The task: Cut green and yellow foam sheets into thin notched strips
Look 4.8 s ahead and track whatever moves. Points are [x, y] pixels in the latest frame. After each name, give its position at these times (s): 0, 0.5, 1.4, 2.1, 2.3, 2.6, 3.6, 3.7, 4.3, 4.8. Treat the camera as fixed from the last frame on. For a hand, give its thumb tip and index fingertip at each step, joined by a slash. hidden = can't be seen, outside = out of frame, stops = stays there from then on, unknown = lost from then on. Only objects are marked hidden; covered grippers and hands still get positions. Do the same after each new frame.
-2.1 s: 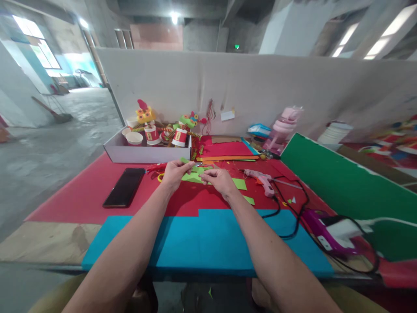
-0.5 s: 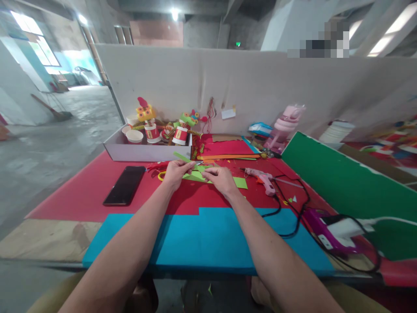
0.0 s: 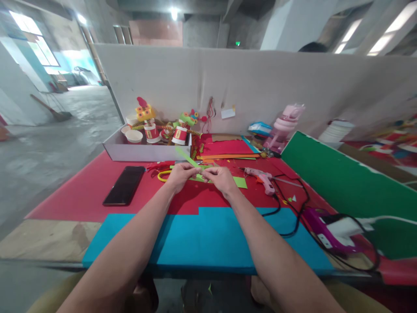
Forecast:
long thin green strip: [200, 169] [199, 171] [195, 165] [194, 164] [194, 163] [193, 164] [189, 161] [188, 160] stops
left hand: [201, 167]/[197, 172] [185, 157]/[181, 162] [198, 165]/[194, 171] [196, 162]/[192, 168] [203, 168]/[198, 173] [197, 164]/[191, 169] [202, 167]/[196, 174] stops

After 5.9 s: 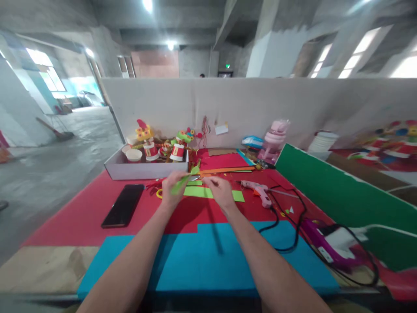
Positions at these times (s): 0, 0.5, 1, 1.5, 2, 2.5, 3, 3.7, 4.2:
long thin green strip: [189, 177] [213, 190] [200, 184] [205, 184] [207, 189] [212, 188] stops
left hand: [189, 177]/[190, 177] [198, 181]/[201, 177] [200, 184]/[198, 184] [195, 183]/[191, 166] [186, 184]/[191, 182] stops
right hand: [205, 176]/[202, 181] [206, 176]/[204, 179] [202, 183]/[199, 185] [206, 184]/[204, 187] [206, 188]/[204, 188] [207, 187]/[203, 187] [205, 189]/[203, 194] stops

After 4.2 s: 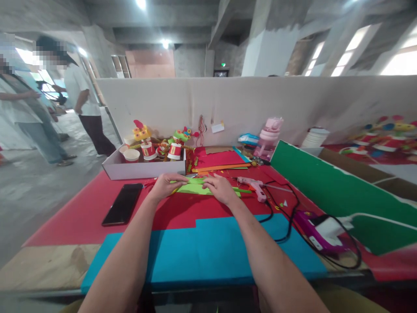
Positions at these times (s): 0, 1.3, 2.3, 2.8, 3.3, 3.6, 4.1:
long thin green strip: [210, 185] [200, 179] [196, 186] [211, 176] [179, 175] [170, 173] [172, 168]
left hand: [186, 184]/[188, 182] [192, 178]/[191, 175] [186, 175]/[186, 174] [193, 179]/[193, 177] [186, 171]/[191, 172] [183, 172]/[186, 175] [188, 175]/[190, 181]
right hand: [204, 184]/[202, 189] [199, 180]/[196, 183] [198, 179]/[192, 190] [212, 168]/[213, 168] [193, 178]/[196, 180] [199, 176]/[202, 176] [193, 186]/[197, 188]

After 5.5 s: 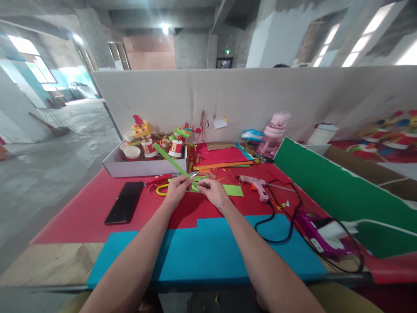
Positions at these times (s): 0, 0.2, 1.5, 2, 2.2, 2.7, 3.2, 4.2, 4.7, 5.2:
long thin green strip: [179, 168] [179, 168] [174, 171] [171, 172] [171, 172] [168, 176] [166, 176] [165, 176] [163, 182] [166, 181]
left hand: [194, 178]/[190, 188] [193, 177]/[190, 188] [196, 181]/[193, 186] [193, 177]/[192, 178] [194, 177]/[192, 178] [197, 180]/[195, 181] [191, 176]/[191, 177] [188, 175]/[188, 176] [197, 180]/[195, 180] [196, 181]/[194, 181]
right hand: [197, 187]/[196, 186] [197, 187]/[196, 186] [198, 185]/[196, 185] [200, 182]/[199, 181] [200, 182]/[199, 182] [199, 182]/[198, 183] [201, 180]/[200, 179] [206, 179]/[205, 181] [199, 181]/[194, 177] [201, 184]/[201, 185]

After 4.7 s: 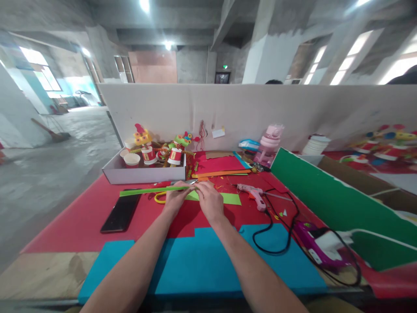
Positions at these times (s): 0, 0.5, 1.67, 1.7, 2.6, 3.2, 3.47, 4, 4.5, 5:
long thin green strip: [162, 190] [164, 189] [173, 184] [173, 184] [182, 186] [185, 186] [186, 186] [186, 186] [187, 187] [187, 179]
left hand: [195, 188]/[193, 188] [194, 189]/[192, 189] [195, 191]/[193, 190] [194, 191]/[193, 191] [185, 183]/[184, 184] [177, 179]/[177, 180] [174, 177]/[173, 177] [162, 174]/[162, 175] [155, 170]/[159, 173] [186, 185]/[189, 184]
right hand: [197, 189]/[193, 185] [200, 192]/[199, 193] [198, 193]/[199, 198] [198, 193]/[199, 198] [204, 194]/[205, 198] [207, 193]/[208, 197] [209, 193]/[209, 196] [209, 194]/[209, 197] [207, 195]/[207, 199] [193, 196]/[195, 203]

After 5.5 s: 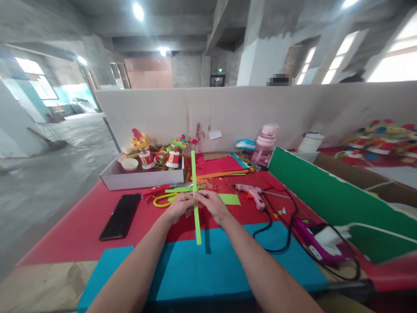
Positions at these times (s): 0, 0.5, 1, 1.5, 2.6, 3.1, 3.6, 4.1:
long thin green strip: [195, 197] [199, 205] [202, 214] [202, 216] [201, 218] [200, 203] [214, 190] [228, 185]
left hand: [200, 199]/[190, 208] [204, 211]/[191, 215] [206, 221]/[191, 223] [205, 224]/[191, 225] [206, 224]/[190, 223] [205, 202]/[203, 214] [207, 209]/[205, 222] [202, 203]/[202, 217]
right hand: [195, 193]/[191, 195] [203, 187]/[202, 192] [219, 181]/[221, 187] [226, 177]/[226, 183] [230, 174]/[226, 182] [198, 193]/[198, 202] [214, 181]/[217, 191] [228, 176]/[231, 184]

